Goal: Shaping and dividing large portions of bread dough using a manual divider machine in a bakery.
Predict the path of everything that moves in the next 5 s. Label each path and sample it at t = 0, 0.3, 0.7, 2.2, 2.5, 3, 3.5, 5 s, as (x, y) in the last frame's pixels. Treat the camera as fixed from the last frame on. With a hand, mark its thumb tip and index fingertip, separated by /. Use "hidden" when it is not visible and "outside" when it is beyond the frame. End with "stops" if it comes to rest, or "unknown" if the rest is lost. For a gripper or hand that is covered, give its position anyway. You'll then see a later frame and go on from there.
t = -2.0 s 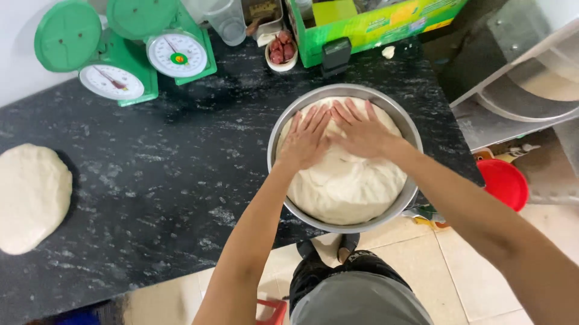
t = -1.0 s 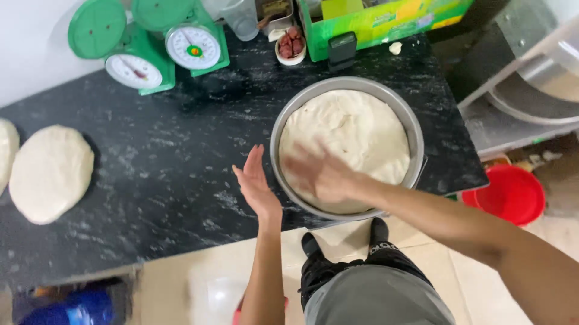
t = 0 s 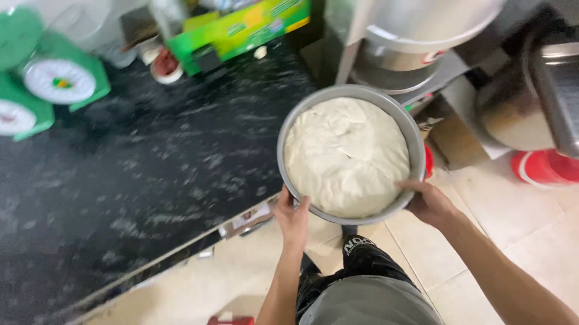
round metal pan: (351, 154) (438, 145) (454, 121) hidden (401, 68) stops
large round of dough: (346, 158) (430, 147) (447, 123) hidden hidden hidden hidden hidden
left hand: (306, 197)/(296, 177) (387, 161)/(373, 139) (406, 135)/(395, 119) (331, 114)/(310, 105) (328, 122)/(308, 110) (342, 147)/(325, 127) (335, 153)/(318, 128) (346, 164)/(319, 129)
right hand: (401, 182)/(395, 182) (477, 188)/(470, 187) (480, 161)/(476, 163) (393, 132)/(393, 130) (382, 135)/(377, 134) (368, 125)/(361, 121) (409, 143)/(403, 127) (434, 117)/(435, 103)

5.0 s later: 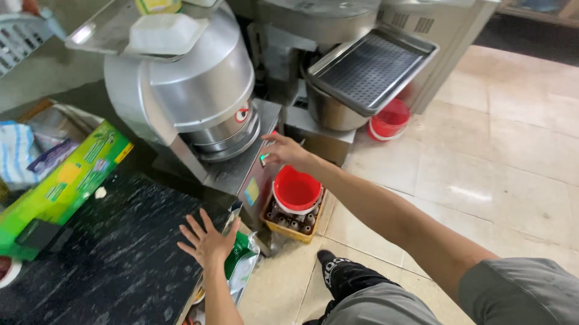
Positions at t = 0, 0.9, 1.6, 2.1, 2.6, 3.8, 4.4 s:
round metal pan: (226, 141) (235, 146) (243, 134) (300, 154) (218, 241) hidden hidden
large round of dough: hidden hidden (247, 139) (298, 157) (220, 244) hidden hidden
left hand: (239, 222)/(200, 211) (226, 224)/(197, 223) (237, 168)/(225, 178) (244, 172)/(254, 171) outside unknown
right hand: (265, 148)/(262, 139) (253, 122)/(253, 129) (275, 128)/(272, 133) (352, 152)/(352, 157) (242, 194)/(235, 189) unknown

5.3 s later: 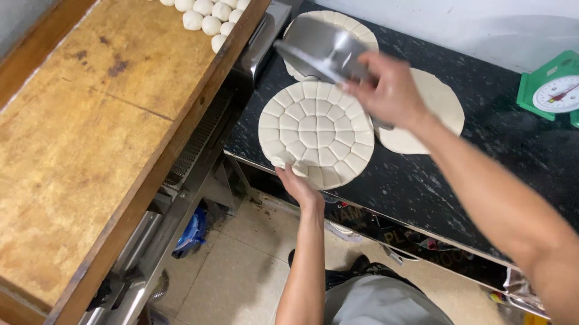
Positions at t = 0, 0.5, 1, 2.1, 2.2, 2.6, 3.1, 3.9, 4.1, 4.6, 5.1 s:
round metal pan: (333, 63) (430, 59) (527, 151) (549, 202) stops
large round of dough: (427, 113) (427, 113) (427, 113) (404, 118) (401, 120) (408, 118) (409, 119) (417, 115) (421, 138) (430, 128) outside
left hand: (288, 164)/(280, 161) (291, 178)/(276, 169) (422, 161)/(413, 141) (375, 83)/(364, 82) (374, 85)/(363, 86) (395, 82)/(383, 80) (395, 94)/(385, 87) (411, 100)/(404, 93) (414, 119)/(413, 116) (420, 125)/(415, 124) outside
right hand: (343, 92)/(351, 78) (485, 56)/(500, 27) outside (516, 115)/(517, 106) (473, 97)/(474, 89) (417, 72)/(415, 75) (430, 89)/(421, 82) (449, 109)/(425, 102) (465, 143)/(435, 133) (467, 127)/(444, 110) outside

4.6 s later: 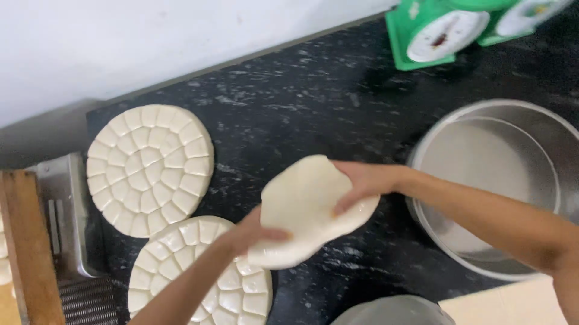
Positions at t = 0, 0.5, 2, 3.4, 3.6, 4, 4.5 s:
large round of dough: (309, 210) outside (499, 198) (510, 210) (560, 227) (518, 202) (510, 203)
left hand: (289, 239)/(295, 204) outside/(536, 192) (494, 177)/(462, 145) (460, 181)/(433, 152) (494, 205)/(463, 171) (458, 170)/(439, 146) (463, 178)/(433, 149)
right hand: (338, 216)/(311, 177) outside (470, 150)/(465, 134) (509, 191)/(493, 150) (566, 205)/(537, 159) (494, 161)/(486, 127) (465, 162)/(456, 127)

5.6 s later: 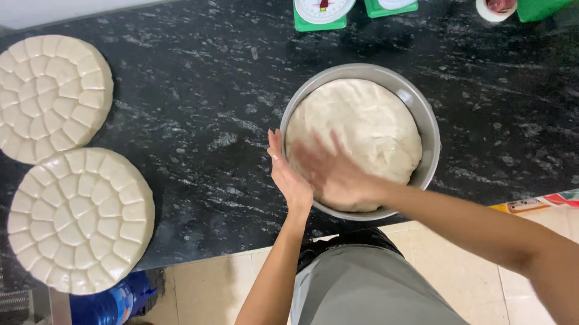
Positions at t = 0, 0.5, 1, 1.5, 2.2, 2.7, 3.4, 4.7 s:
left hand: (272, 153)/(272, 131) (290, 154)/(283, 132) (368, 146)/(367, 116) (350, 103)/(348, 86) (363, 170)/(340, 140) (368, 150)/(362, 119) (369, 156)/(371, 122) (388, 141)/(396, 111)
right hand: (311, 183)/(297, 155) (338, 159)/(335, 125) (364, 131)/(370, 101) (437, 115)/(433, 103) (389, 97)/(390, 73) (377, 129)/(384, 100) (439, 135)/(434, 114) (382, 140)/(404, 113)

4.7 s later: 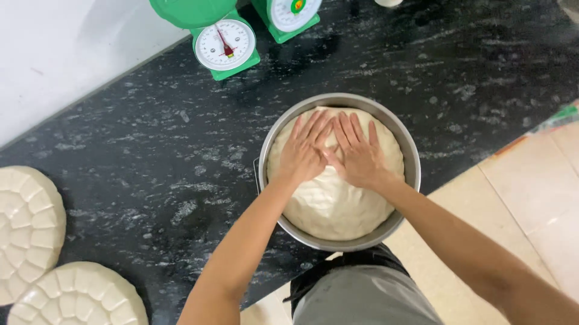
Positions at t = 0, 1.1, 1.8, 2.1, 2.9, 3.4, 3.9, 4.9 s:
round metal pan: (339, 172) (339, 172) (339, 172) (339, 172) (339, 172) (331, 159) (377, 141) (498, 90)
large round of dough: (336, 174) (336, 174) (336, 174) (336, 174) (336, 174) (344, 168) (392, 152) (516, 88)
left hand: (333, 146)/(330, 116) (332, 164)/(313, 139) (343, 222)/(326, 189) (345, 215)/(311, 196) (370, 237)/(340, 233) (358, 220)/(336, 220) (407, 208)/(385, 209) (478, 53)/(453, 53)
right hand: (327, 148)/(338, 115) (325, 174)/(316, 141) (334, 221)/(323, 185) (308, 188)/(294, 166) (329, 228)/(297, 219) (332, 169)/(305, 147) (450, 103)/(446, 73) outside/(561, 27)

